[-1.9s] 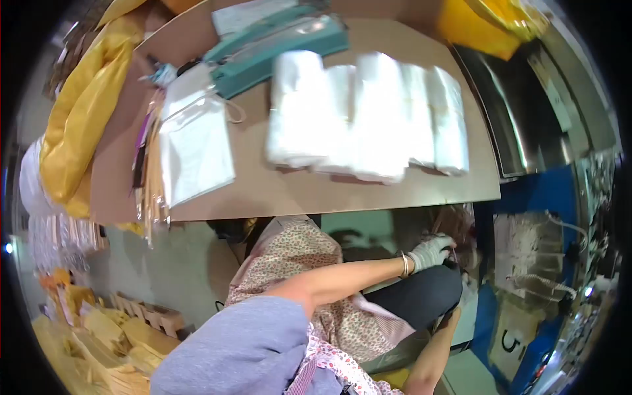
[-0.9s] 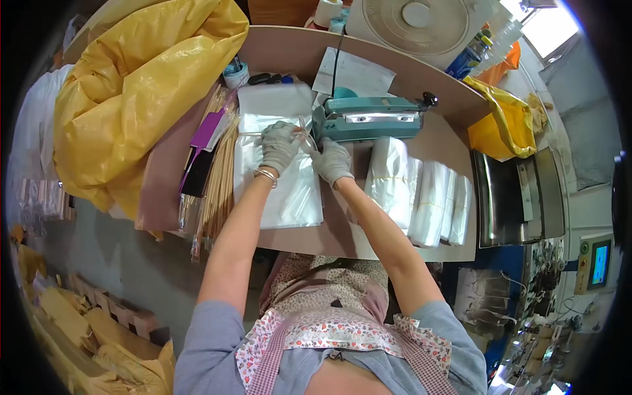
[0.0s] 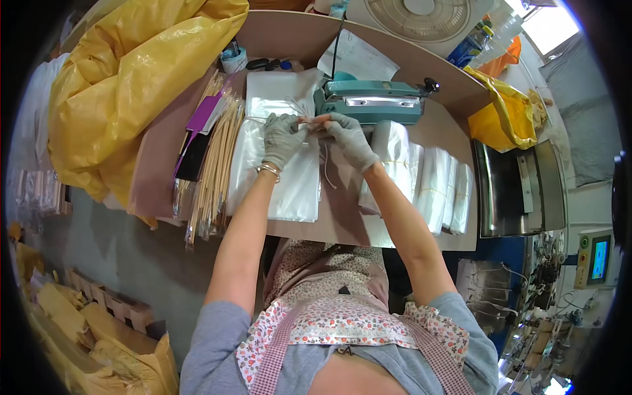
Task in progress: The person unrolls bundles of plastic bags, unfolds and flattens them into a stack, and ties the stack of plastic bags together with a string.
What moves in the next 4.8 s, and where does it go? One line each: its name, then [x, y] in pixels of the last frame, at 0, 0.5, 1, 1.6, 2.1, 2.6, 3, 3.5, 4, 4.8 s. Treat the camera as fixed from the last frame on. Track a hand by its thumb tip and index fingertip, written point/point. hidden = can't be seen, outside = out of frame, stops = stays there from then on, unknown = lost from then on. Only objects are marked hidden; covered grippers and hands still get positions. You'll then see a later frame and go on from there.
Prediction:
white string: [310, 122] [307, 125] [319, 123] [221, 105] [292, 123] [293, 118] [292, 123] [329, 103] [343, 124] [350, 128]
teal heat sealer: [373, 102] [373, 102] [373, 102] [373, 102] [373, 102] [381, 98] [388, 92] stops
bundle of clear plastic bags: [392, 158] [392, 158] [392, 158] [392, 158] [392, 158] [392, 158] [392, 158] [392, 158] [392, 158] [378, 168]
left hand: [312, 130]/[304, 124] [305, 123]/[301, 123] [306, 122]/[305, 121] [200, 81]/[219, 93] [176, 148]/[184, 143] [178, 164]/[186, 158] [184, 167]/[184, 166] [282, 156]/[262, 126] [281, 157]/[266, 126] [400, 172]/[394, 167]
right hand: [323, 122]/[317, 124] [314, 127]/[317, 129] [412, 133]/[404, 137] [331, 122]/[333, 115] [314, 123]/[313, 113] [337, 105]/[325, 97] [321, 117]/[310, 94] [333, 110]/[339, 112] [358, 114]/[366, 112] [390, 173]/[388, 169]

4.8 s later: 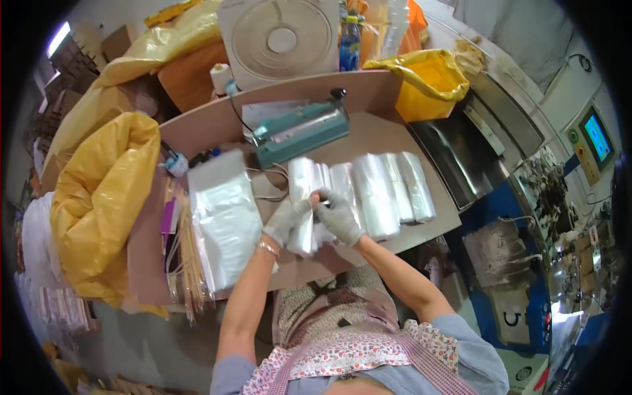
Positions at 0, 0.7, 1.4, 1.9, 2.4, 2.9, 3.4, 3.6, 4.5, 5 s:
bundle of clear plastic bags: [303, 204] [270, 277] [293, 250] [294, 252] [294, 253] [293, 257] [300, 257] [294, 258] [309, 256] [315, 261]
left hand: [317, 199]/[318, 196] [264, 288]/[294, 263] [289, 251]/[309, 248] [290, 252]/[308, 246] [290, 250]/[308, 246] [288, 259]/[298, 251] [295, 260]/[298, 249] [296, 258]/[302, 245] [276, 251]/[283, 247] [283, 256]/[289, 252]
right hand: [315, 203]/[313, 201] [390, 102]/[390, 104] [342, 50]/[344, 42] [319, 50]/[335, 42] [292, 41]/[284, 32] [364, 15]/outside [352, 209]/[325, 127] [317, 235]/[313, 195] [321, 256]/[316, 243] [329, 257]/[324, 247]

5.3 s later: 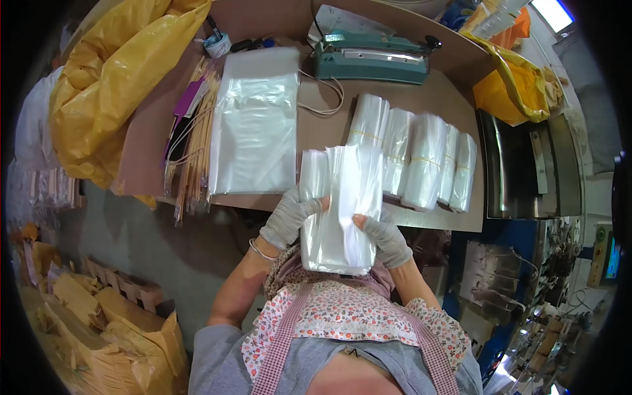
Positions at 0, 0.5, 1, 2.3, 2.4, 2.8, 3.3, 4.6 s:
bundle of clear plastic bags: [341, 209] [331, 187] [336, 189] [366, 236] [367, 239] [364, 241] [379, 256] [265, 117]
left hand: [328, 202]/[328, 189] [329, 177]/[321, 161] [306, 144]/[292, 142] [272, 197]/[315, 192] [296, 208]/[322, 202] [301, 222]/[318, 221] [317, 211]/[338, 218] [268, 54]/[265, 37]
right hand: [361, 217]/[355, 200] [379, 184]/[342, 172] [424, 196]/[371, 172] [448, 238]/[429, 216] [441, 238]/[423, 218] [446, 234]/[426, 219] [450, 268]/[429, 248] [244, 183]/[238, 193]

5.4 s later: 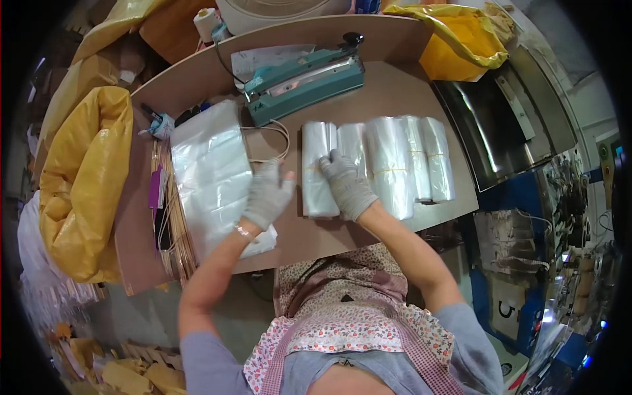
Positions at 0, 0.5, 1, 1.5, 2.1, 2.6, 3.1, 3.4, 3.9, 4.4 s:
bundle of clear plastic bags: [319, 169] [333, 178] [293, 151] [291, 154] [303, 221] [304, 234] [293, 259] [288, 263] [263, 264] [308, 277]
left hand: [295, 180]/[285, 160] [311, 183]/[314, 170] [275, 132]/[289, 128] [275, 139]/[279, 136] [265, 212]/[296, 192] [274, 238]/[287, 225] [294, 255]/[289, 235] [281, 259]/[265, 234] [243, 262]/[229, 242] [265, 274]/[278, 257]
right hand: [331, 177]/[330, 158] [314, 181]/[312, 179] [420, 168]/[416, 164] [445, 41]/[440, 33] [310, 232]/[305, 211] [325, 229]/[323, 197] [314, 259]/[305, 235] [334, 228]/[291, 229] [317, 246]/[285, 242] [328, 273]/[304, 271]

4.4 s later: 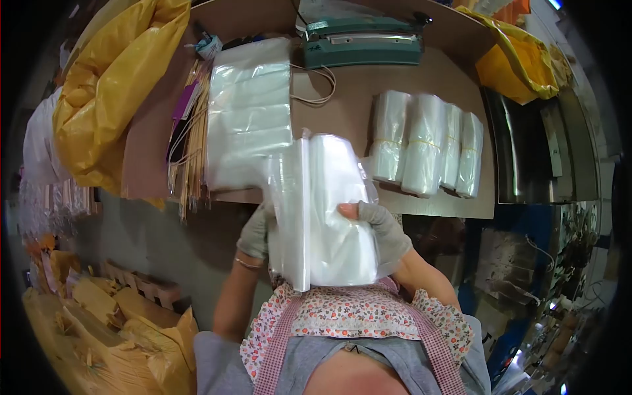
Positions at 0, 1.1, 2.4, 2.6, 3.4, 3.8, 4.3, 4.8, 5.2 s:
bundle of clear plastic bags: [324, 212] [350, 222] [255, 111] stops
bundle of clear plastic bags: [424, 144] [424, 144] [424, 144] [424, 144] [421, 134] [349, 119] [340, 116] [346, 143] [344, 162]
left hand: [276, 203]/[292, 194] [279, 196]/[291, 189] [281, 79]/[278, 58] [282, 105]/[278, 77] [419, 120]/[413, 138] [349, 104]/[358, 107] [321, 88]/[334, 95] [350, 141]/[355, 140] [311, 153]/[324, 157]
right hand: [350, 208]/[321, 206] [451, 232]/[428, 213] [247, 167]/[247, 172] [244, 172]/[241, 177] [415, 148]/[432, 138] [402, 215]/[397, 206] [536, 52]/[534, 50] [363, 162]/[371, 127] [361, 165]/[357, 155]

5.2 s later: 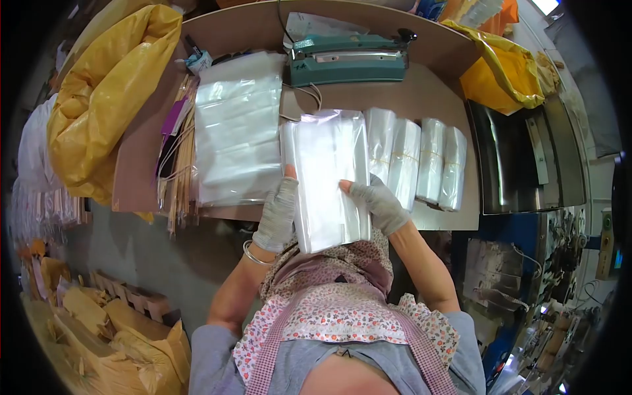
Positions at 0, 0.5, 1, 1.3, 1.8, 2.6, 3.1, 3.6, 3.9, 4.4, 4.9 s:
bundle of clear plastic bags: [328, 181] [322, 196] [318, 201] [306, 201] [275, 207] [355, 255] [329, 220] [241, 127] [240, 125] [244, 125] [246, 114]
left hand: [296, 173]/[308, 176] [294, 203]/[301, 194] [307, 200]/[313, 188] [311, 197]/[311, 183] [257, 196]/[260, 178] [256, 211]/[321, 199] [251, 177]/[264, 174] [210, 64]/[213, 61] [234, 67]/[237, 61] [238, 62]/[233, 45] [354, 143]/[341, 136]
right hand: [345, 184]/[341, 174] [344, 201]/[336, 189] [335, 208]/[319, 196] [334, 195]/[324, 180] [330, 205]/[313, 194] [396, 265]/[412, 190] [437, 246]/[419, 217] [260, 156]/[265, 158] [234, 175]/[244, 173] [260, 209]/[258, 208] [384, 154]/[399, 141]

